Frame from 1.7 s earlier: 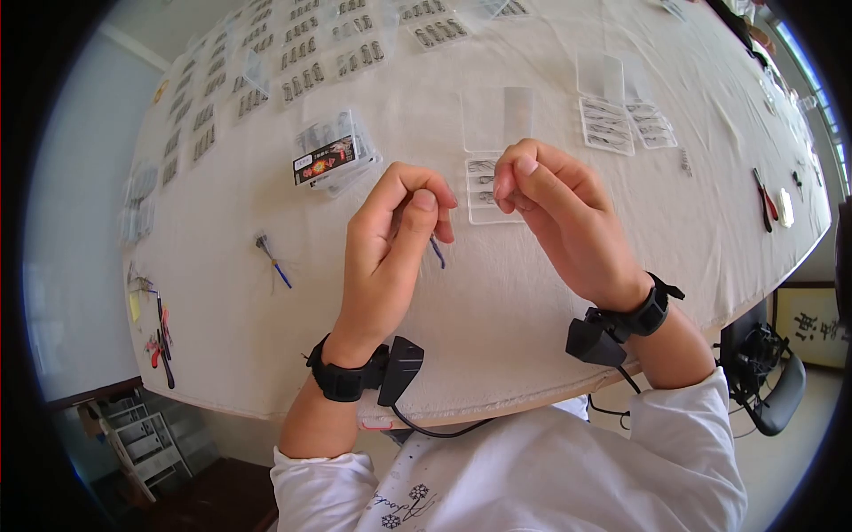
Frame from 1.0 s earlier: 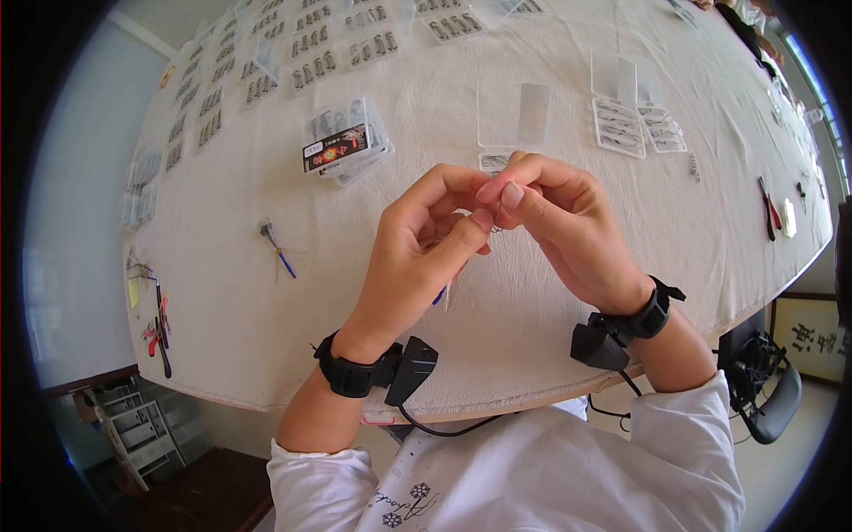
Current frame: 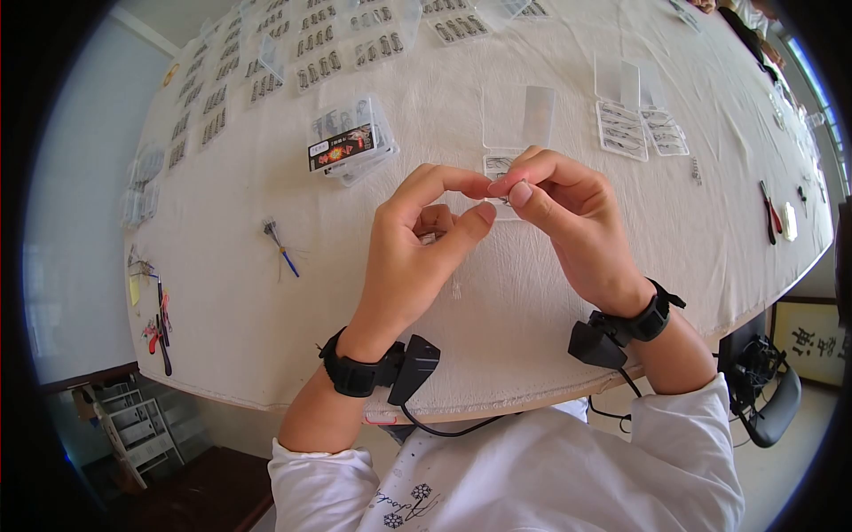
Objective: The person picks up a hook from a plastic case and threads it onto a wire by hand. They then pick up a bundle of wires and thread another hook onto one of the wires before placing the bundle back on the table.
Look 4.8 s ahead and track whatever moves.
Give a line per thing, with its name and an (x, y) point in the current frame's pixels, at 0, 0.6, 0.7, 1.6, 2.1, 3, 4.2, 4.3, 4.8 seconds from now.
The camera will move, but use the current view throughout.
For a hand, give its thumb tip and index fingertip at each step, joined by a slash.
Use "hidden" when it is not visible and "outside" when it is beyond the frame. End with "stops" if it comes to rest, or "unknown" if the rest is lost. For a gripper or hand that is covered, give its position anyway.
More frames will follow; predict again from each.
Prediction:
small metal fishing hook: (503, 201) (486, 203) (481, 196) (489, 203) (486, 201) (485, 202) (490, 206) (484, 201) (465, 197)
blue-handled wire bundle: (450, 279) (435, 276) (434, 275) (439, 281) (432, 277) (438, 281) (447, 282) stops
left hand: (486, 209)/(485, 188) (477, 197)/(472, 195) (472, 194)/(468, 191) (478, 201)/(474, 196) (480, 200)/(479, 200) (474, 201)/(469, 200) (477, 205)/(482, 205) (478, 206)/(480, 207) (475, 204)/(471, 205)
right hand: (517, 186)/(502, 191) (499, 197)/(494, 191) (488, 210)/(488, 203) (503, 199)/(500, 199) (502, 198)/(505, 195) (498, 202)/(495, 203) (504, 197)/(504, 202) (504, 197)/(504, 203) (507, 195)/(513, 201)

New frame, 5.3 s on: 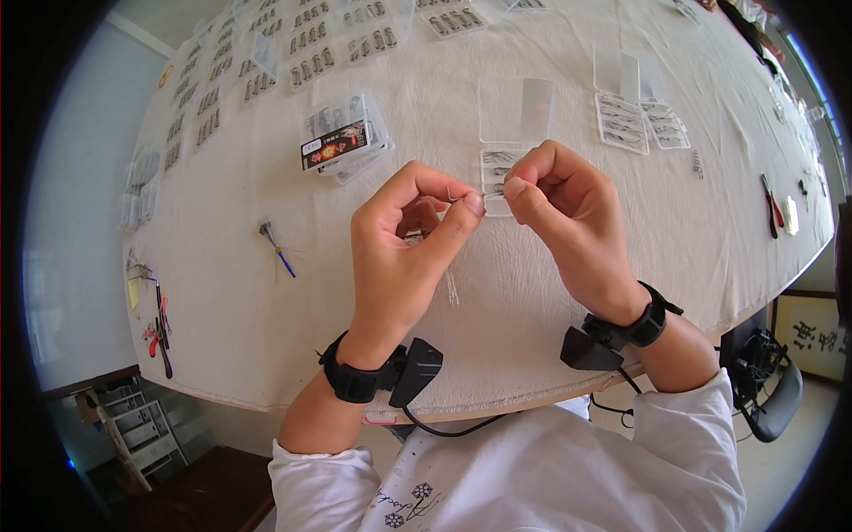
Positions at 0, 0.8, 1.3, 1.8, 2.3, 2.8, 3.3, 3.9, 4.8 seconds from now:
small metal fishing hook: (459, 198) (450, 189) (465, 196) (476, 198) (486, 200) (487, 199) (483, 200) (483, 207) (477, 198)
blue-handled wire bundle: (447, 279) (435, 279) (444, 277) (443, 284) (447, 279) (446, 278) (442, 279) (447, 281) (428, 279)
left hand: (468, 201)/(463, 205) (464, 192)/(459, 191) (478, 200)/(470, 200) (488, 211)/(483, 182) (474, 208)/(469, 184) (479, 205)/(472, 200) (468, 206)/(465, 207) (470, 213)/(467, 213) (462, 203)/(459, 205)
right hand: (506, 187)/(519, 192) (505, 184)/(512, 195) (491, 208)/(496, 192) (498, 192)/(495, 193) (512, 172)/(501, 169) (499, 199)/(505, 193) (504, 196)/(500, 193) (503, 203)/(506, 198) (510, 179)/(511, 180)

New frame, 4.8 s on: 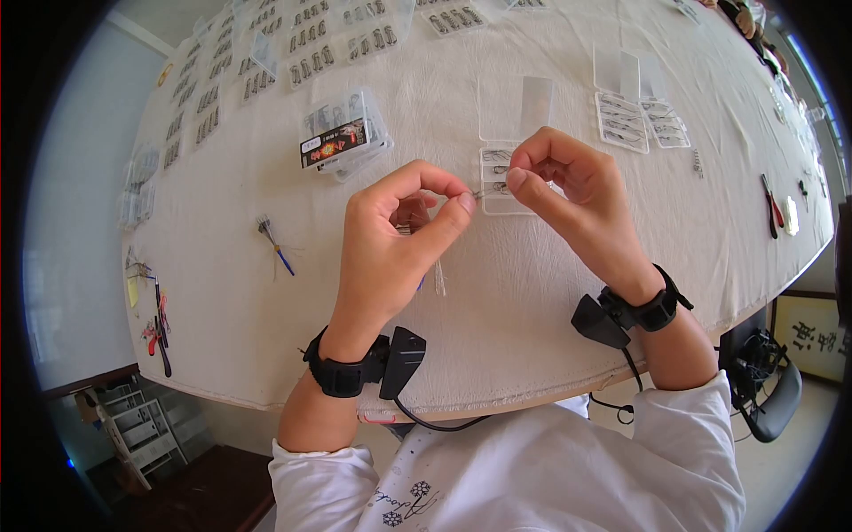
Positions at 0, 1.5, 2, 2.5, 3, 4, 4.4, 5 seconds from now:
small metal fishing hook: (477, 196) hidden hidden hidden (480, 211) hidden hidden (475, 220)
blue-handled wire bundle: (427, 277) (447, 286) (446, 286) (440, 286) (430, 279) (432, 287) (430, 288) (426, 279)
left hand: (462, 201)/(458, 202) (475, 213)/(478, 223) (473, 212)/(479, 221) (489, 214)/(483, 222) (463, 203)/(487, 205) (482, 210)/(493, 211) (481, 210)/(493, 213) (468, 190)/(485, 187)
right hand: (509, 177)/(510, 177) (489, 206)/(504, 196) (497, 199)/(511, 191) (492, 203)/(503, 195) (495, 193)/(504, 192) (500, 190)/(513, 185) (502, 190)/(515, 183) (500, 194)/(507, 189)

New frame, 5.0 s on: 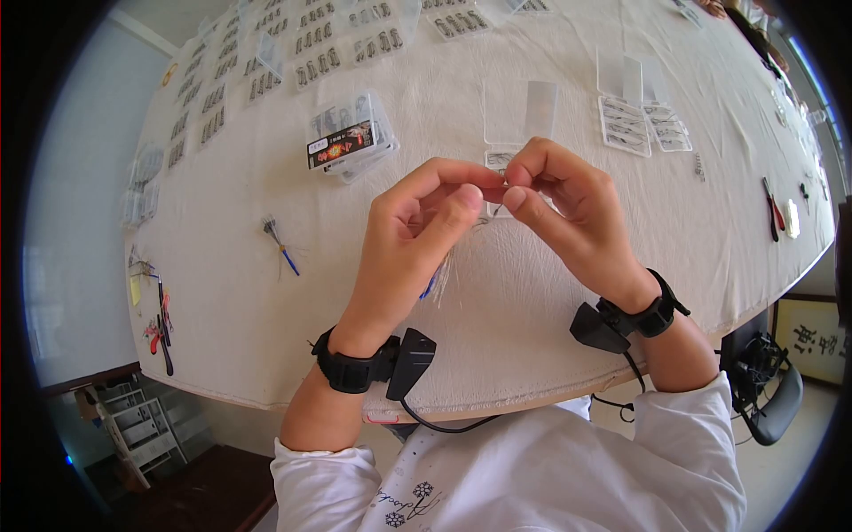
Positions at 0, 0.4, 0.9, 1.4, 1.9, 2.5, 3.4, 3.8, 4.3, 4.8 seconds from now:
small metal fishing hook: (481, 222) (490, 199) (495, 189) (493, 203) (493, 197) (489, 203) (494, 212) (492, 208) (480, 200) (473, 196)
blue-handled wire bundle: (433, 279) (435, 274) (442, 282) (445, 281) (452, 281) (439, 282) stops
left hand: (475, 192)/(490, 190) (467, 192)/(476, 173) (484, 208)/(482, 190) (479, 209)/(476, 178) (491, 213)/(481, 188) (474, 203)/(474, 206) (480, 209)/(476, 209) (478, 208)/(473, 212) (473, 203)/(468, 207) (469, 201)/(464, 205)
right hand: (505, 196)/(513, 192) (514, 183)/(511, 182) (526, 169)/(522, 171) (517, 173)/(512, 166) (508, 189)/(511, 186) (504, 201)/(503, 196) (506, 211)/(508, 204) (505, 209)/(509, 204) (504, 203)/(504, 202) (502, 200)/(510, 201)

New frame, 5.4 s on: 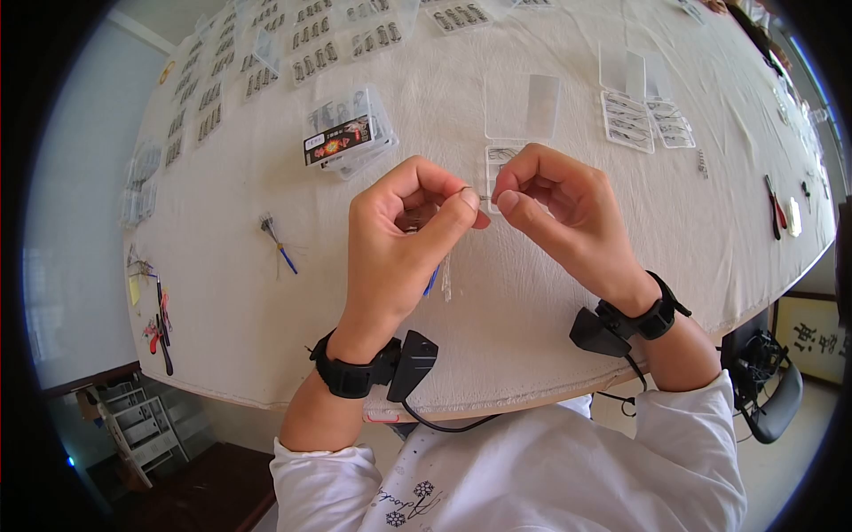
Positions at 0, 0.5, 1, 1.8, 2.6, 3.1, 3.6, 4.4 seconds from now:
small metal fishing hook: (473, 192) (463, 184) (464, 183) (496, 196) hidden hidden hidden (504, 183)
left hand: (470, 193)/(466, 200) (458, 187)/(457, 194) (459, 186)/(458, 193) (488, 204)/(492, 180) (488, 205)/(481, 211) (487, 204)/(482, 210) (480, 184)/(490, 203) (478, 192)/(482, 170)
right hand: (503, 193)/(500, 195) (514, 185)/(516, 176) (505, 194)/(514, 177) (512, 190)/(517, 181) (504, 203)/(508, 197) (503, 199)/(512, 194) (504, 196)/(513, 189) (521, 180)/(523, 177)

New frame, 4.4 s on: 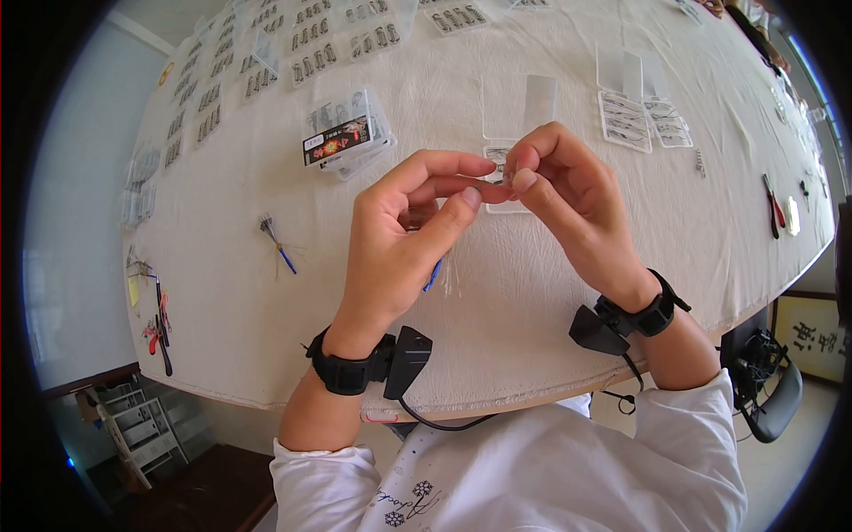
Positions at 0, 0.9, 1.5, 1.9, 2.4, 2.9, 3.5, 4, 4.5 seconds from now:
small metal fishing hook: (501, 182) (489, 180) (486, 192) (488, 187) (492, 187) (496, 188) (500, 189) (516, 196) (529, 201)
left hand: (475, 192)/(479, 170) (464, 183)/(463, 178) (475, 193)/(470, 181) (473, 191)/(469, 182) (472, 194)/(478, 181) (477, 208)/(486, 186) (457, 198)/(475, 173) (458, 196)/(478, 182) (465, 204)/(484, 192)
right hand: (517, 179)/(519, 177) (512, 181)/(504, 168) (501, 195)/(506, 187) (508, 187)/(506, 186) (511, 184)/(510, 184) (504, 199)/(518, 193) (514, 188)/(528, 184) (533, 195)/(544, 188) (562, 202)/(569, 199)

